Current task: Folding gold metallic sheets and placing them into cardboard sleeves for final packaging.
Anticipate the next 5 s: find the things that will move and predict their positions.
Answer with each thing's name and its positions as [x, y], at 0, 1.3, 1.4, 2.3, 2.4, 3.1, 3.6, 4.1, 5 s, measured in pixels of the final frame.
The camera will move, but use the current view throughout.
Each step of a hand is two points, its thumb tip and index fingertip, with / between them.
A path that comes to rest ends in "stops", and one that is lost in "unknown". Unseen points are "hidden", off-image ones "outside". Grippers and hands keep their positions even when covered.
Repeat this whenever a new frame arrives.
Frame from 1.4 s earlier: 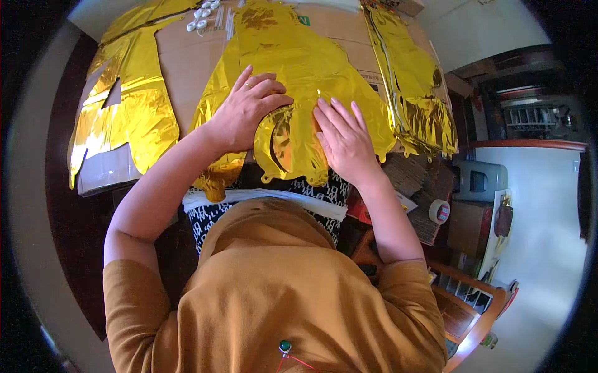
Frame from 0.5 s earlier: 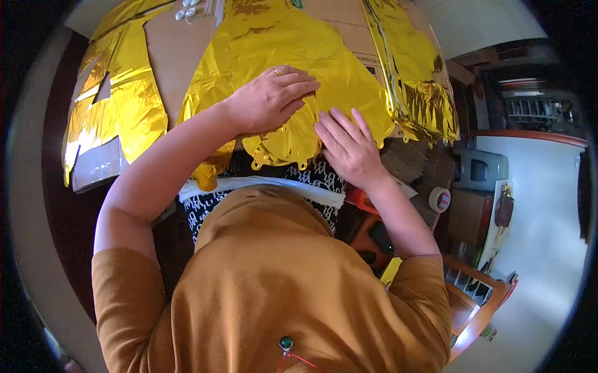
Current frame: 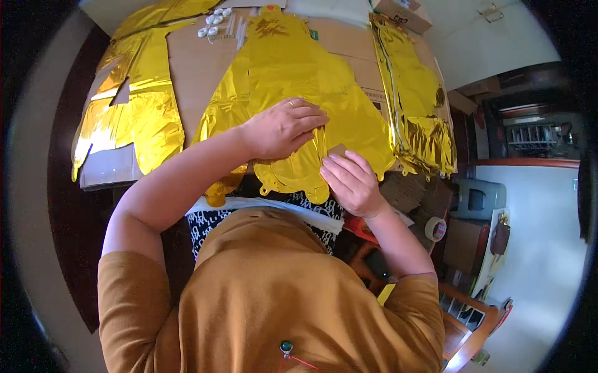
gold foil letter balloon: [290, 91] [294, 96] [295, 96] [292, 100] [291, 100] [271, 98] [275, 97] [279, 95] [282, 95]
left hand: [310, 135]/[326, 120] [284, 99]/[290, 79] [285, 99]/[290, 79] [309, 69]/[318, 59] [309, 70]/[316, 59] [222, 133]/[223, 103] [238, 136]/[243, 109] [240, 135]/[246, 107] [250, 132]/[252, 96]
right hand: [334, 180]/[325, 170] [320, 73]/[317, 54] [338, 73]/[335, 55] [321, 88]/[315, 71] [322, 89]/[316, 73] [322, 89]/[318, 70] [324, 87]/[322, 68] [328, 88]/[323, 68] [320, 85]/[318, 67]

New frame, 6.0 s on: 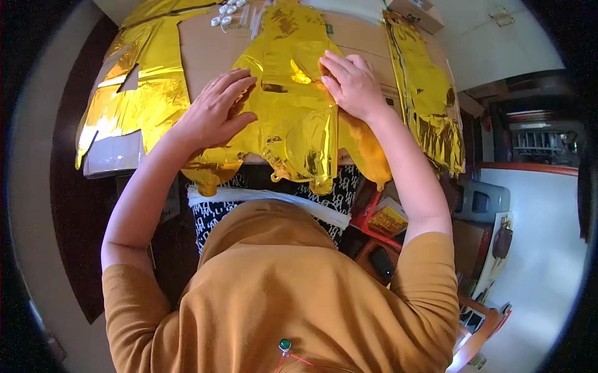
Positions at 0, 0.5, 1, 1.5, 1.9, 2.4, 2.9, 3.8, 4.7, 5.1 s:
gold foil letter balloon: [292, 93] [300, 90] [318, 97] [311, 91] [300, 90] [303, 92] [298, 97] [300, 96] [291, 100] [294, 100]
left hand: [249, 114]/[253, 77] [322, 121]/[333, 67] [312, 130]/[320, 79] [305, 127]/[314, 74] [286, 110]/[306, 72] [284, 127]/[311, 75] [328, 79]/[335, 60] [328, 67]/[331, 52] [206, 177]/[216, 166] [266, 171]/[270, 141]
right hand: [326, 79]/[325, 60] [328, 76]/[323, 57] [399, 155]/[410, 163] [314, 158]/[321, 153] [338, 99]/[340, 79] [329, 108]/[331, 83] [323, 111]/[328, 82] [325, 154]/[335, 111] [318, 120]/[328, 81] [319, 122]/[327, 82]

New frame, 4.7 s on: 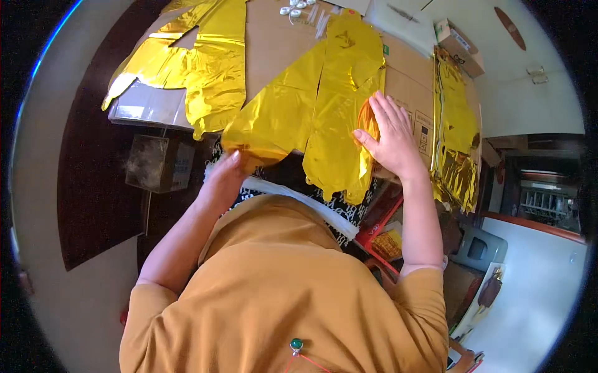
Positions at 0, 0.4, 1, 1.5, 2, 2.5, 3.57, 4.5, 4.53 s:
gold foil letter balloon: [338, 104] [345, 105] [349, 102] [351, 93] [352, 99] stops
left hand: [237, 154]/[248, 147] [310, 160]/[318, 135] [325, 118]/[339, 82] [325, 115]/[338, 83] [325, 76]/[334, 58] [326, 78]/[335, 60] [323, 129]/[334, 84] [325, 130]/[340, 84] [325, 130]/[339, 85]
right hand: [357, 130]/[375, 96] [358, 132]/[373, 97] [369, 131]/[372, 97] [352, 125]/[355, 102] [318, 144]/[322, 116] [303, 181]/[310, 143] [370, 129]/[373, 110] [368, 136]/[374, 110] [368, 136]/[374, 111]

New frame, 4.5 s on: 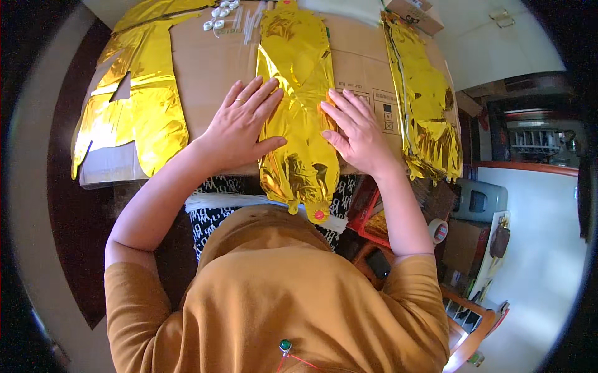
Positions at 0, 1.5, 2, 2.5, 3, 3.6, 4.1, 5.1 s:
right hand: [325, 132]/[326, 103] [334, 133]/[335, 104] [319, 157]/[318, 127] [315, 164]/[312, 134] [314, 164]/[312, 133] [270, 182]/[269, 154] [269, 184]/[267, 155] [326, 150]/[328, 127]

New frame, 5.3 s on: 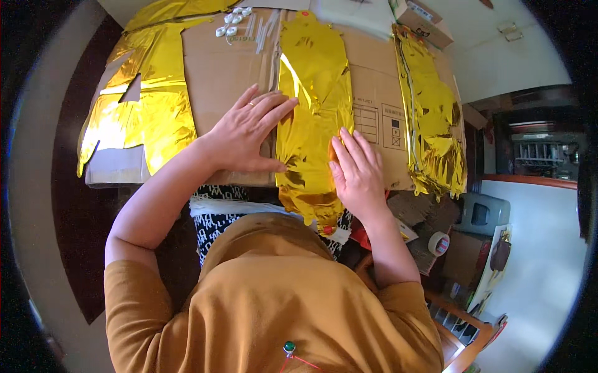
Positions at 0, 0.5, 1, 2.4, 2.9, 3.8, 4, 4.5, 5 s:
gold foil letter balloon: [315, 114] [318, 112] [316, 107] [316, 107] [316, 107] [316, 107] [316, 107] [320, 165] [313, 186]
printed FALL card with white back: [282, 4] [282, 4] [282, 4] outside outside [319, 123] [320, 124] [324, 115] [318, 134]
left hand: [281, 166]/[295, 99] [330, 141]/[336, 102] [338, 78]/[349, 49] [233, 22]/[223, 6] [274, 15]/[275, 11] [283, 154]/[293, 138] [274, 169]/[292, 145] [280, 180]/[295, 164] [278, 196]/[294, 180]
right hand: [333, 164]/[335, 140] [333, 168]/[337, 141] [328, 168]/[334, 142] outside [377, 33]/[380, 35] [340, 149]/[330, 135] [370, 174]/[351, 153] [358, 180]/[350, 147] [350, 188]/[348, 166]

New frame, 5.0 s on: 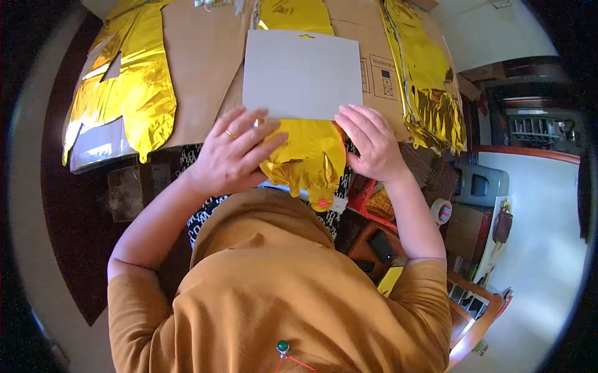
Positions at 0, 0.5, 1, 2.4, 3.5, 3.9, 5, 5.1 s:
gold foil letter balloon: [303, 138] [302, 138] [301, 111] [301, 75] [280, 1] [280, 1] [297, 75] [294, 77]
printed FALL card with white back: [303, 76] [303, 75] [302, 71] [303, 49] [326, 75] [310, 90] [304, 85] [303, 84]
left hand: [264, 154]/[280, 133] [256, 133]/[272, 111] [263, 119]/[258, 109] [289, 152]/[279, 87] [303, 200]/[315, 173] [307, 119]/[312, 88] [302, 117]/[307, 87] [296, 114]/[300, 86]
right hand: [344, 144]/[339, 117] [344, 135]/[338, 116] [340, 125]/[341, 111] [310, 150]/[321, 108] [389, 39]/[389, 36] [342, 49]/[349, 46] [333, 68]/[326, 60] [335, 73]/[329, 66]

